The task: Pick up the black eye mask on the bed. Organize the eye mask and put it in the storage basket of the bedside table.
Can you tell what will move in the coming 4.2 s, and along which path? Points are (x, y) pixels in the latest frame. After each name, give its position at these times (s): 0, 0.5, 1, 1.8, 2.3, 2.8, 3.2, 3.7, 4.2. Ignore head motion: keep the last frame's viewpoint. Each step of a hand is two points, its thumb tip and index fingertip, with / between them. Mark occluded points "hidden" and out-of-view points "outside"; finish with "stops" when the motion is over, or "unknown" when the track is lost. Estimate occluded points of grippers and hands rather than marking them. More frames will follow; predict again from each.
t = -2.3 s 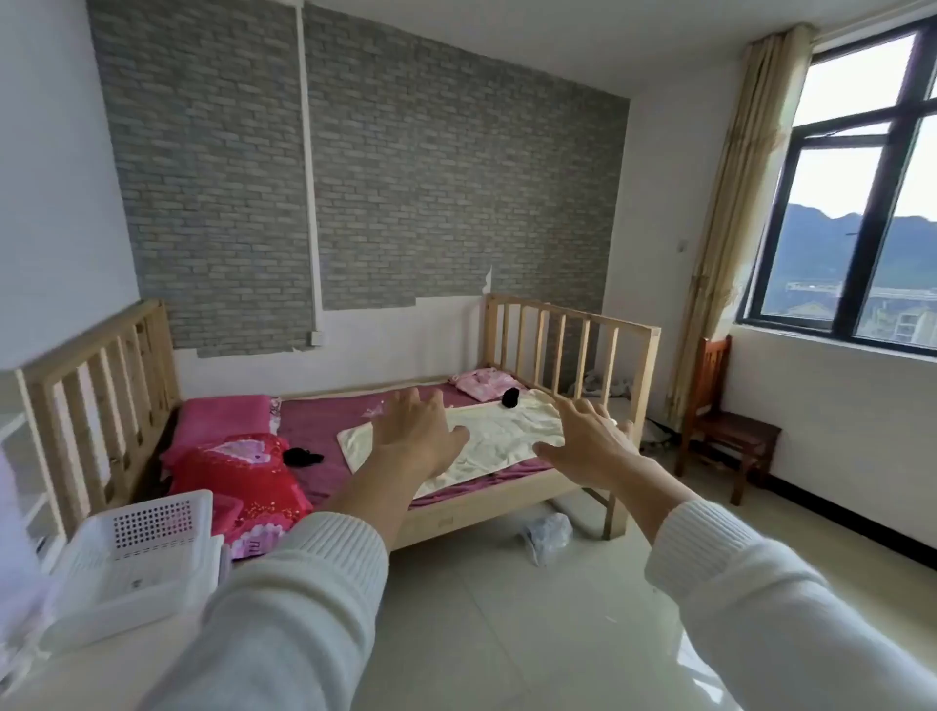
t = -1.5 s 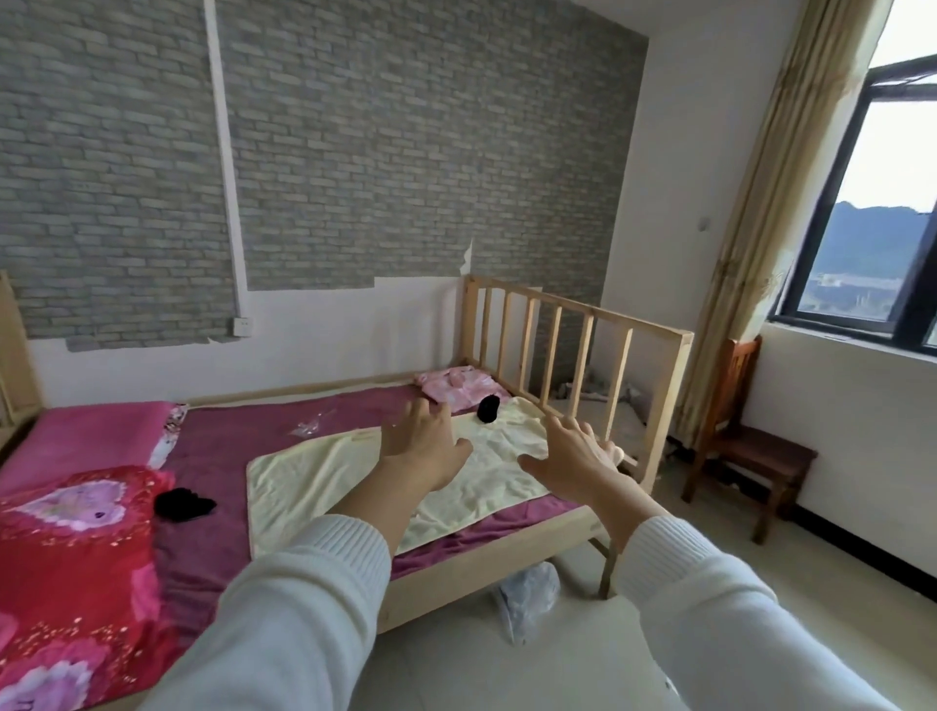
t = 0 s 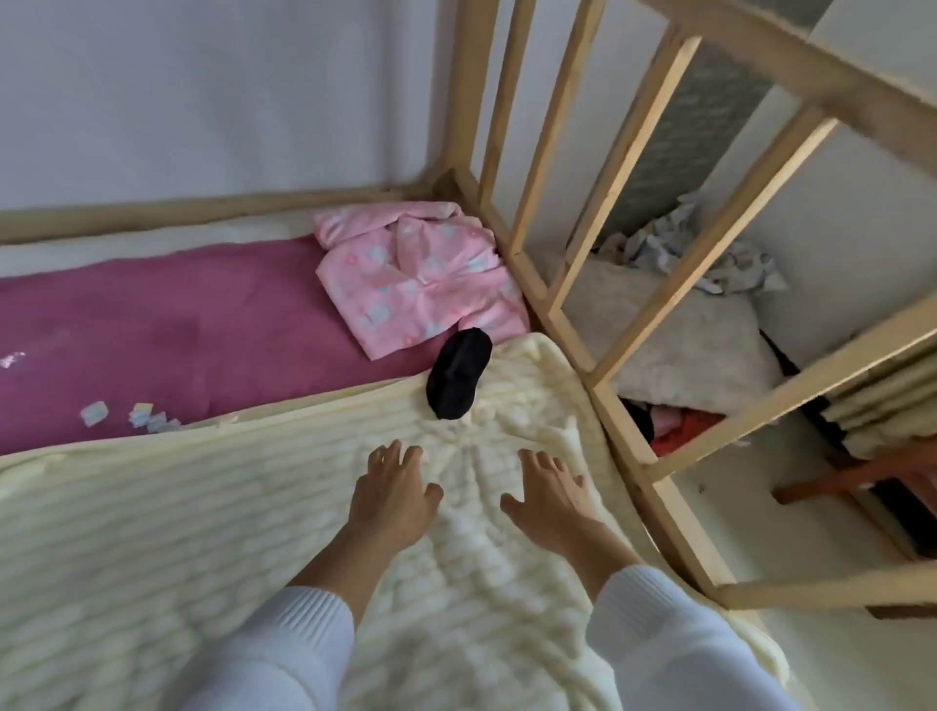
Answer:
black and pink eye mask: (458, 372) (459, 371) (458, 369) (483, 522) outside outside outside hidden hidden
left hand: (434, 477)/(418, 444) (434, 399)/(428, 389) (418, 384)/(418, 369) (359, 515)/(415, 487) (359, 696)/(327, 596) outside outside unknown
right hand: (500, 491)/(520, 453) (467, 397)/(476, 389) (478, 395)/(464, 376) (562, 459)/(541, 458) (788, 622)/(889, 687) (634, 620)/(636, 621) unknown

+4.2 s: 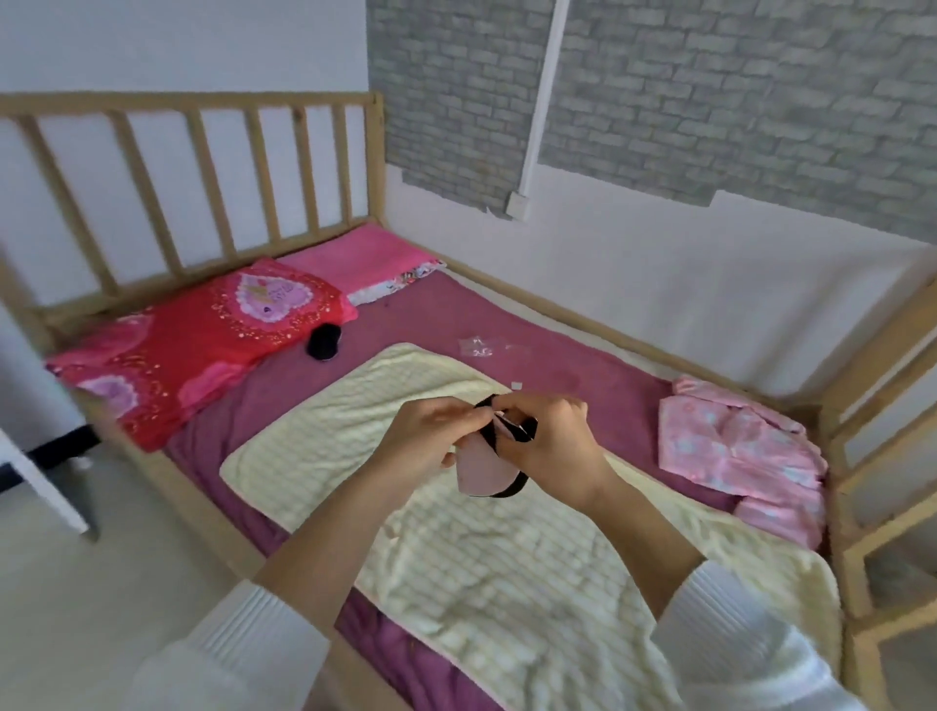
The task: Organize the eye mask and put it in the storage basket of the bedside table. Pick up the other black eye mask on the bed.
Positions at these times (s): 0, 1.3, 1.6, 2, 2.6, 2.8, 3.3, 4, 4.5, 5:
black and pink eye mask: (489, 459) outside outside outside stops
black and lavender eye mask: (324, 342) (324, 342) (324, 342) (324, 342) (324, 342) (324, 342) (324, 342) (324, 341) (270, 276) (211, 244)
left hand: (490, 408)/(491, 423) outside outside outside outside (53, 277)/(64, 263) (235, 317)/(243, 308) (253, 345)/(261, 331) (247, 261)/(261, 248) (197, 225)/(213, 225)
right hand: (493, 425)/(482, 418) outside outside outside outside (98, 285)/(104, 285) (291, 333)/(285, 329) (322, 347)/(326, 352) (279, 261)/(275, 254) (229, 216)/(213, 202)

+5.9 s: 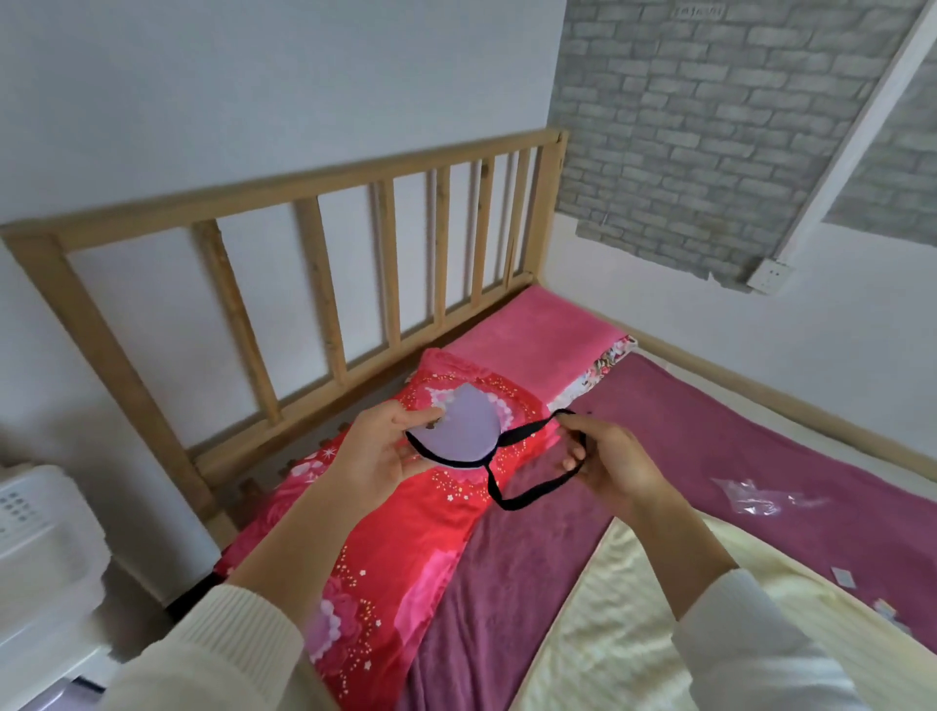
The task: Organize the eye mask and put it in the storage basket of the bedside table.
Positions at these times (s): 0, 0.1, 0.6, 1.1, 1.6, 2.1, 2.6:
black and lavender eye mask: (457, 428) (443, 421) (420, 429) (408, 447) (432, 439) (306, 451) (40, 509)
left hand: (429, 423)/(443, 417) (426, 429)/(430, 411) (397, 450)/(373, 453) (387, 463)/(372, 471) (378, 430)/(374, 413) (277, 443)/(293, 450) outside
right hand: (557, 423)/(557, 434) (550, 427)/(572, 444) (558, 420)/(522, 414) (475, 401)/(478, 389) (449, 427)/(453, 429) (296, 462)/(307, 463) (4, 497)/(18, 492)

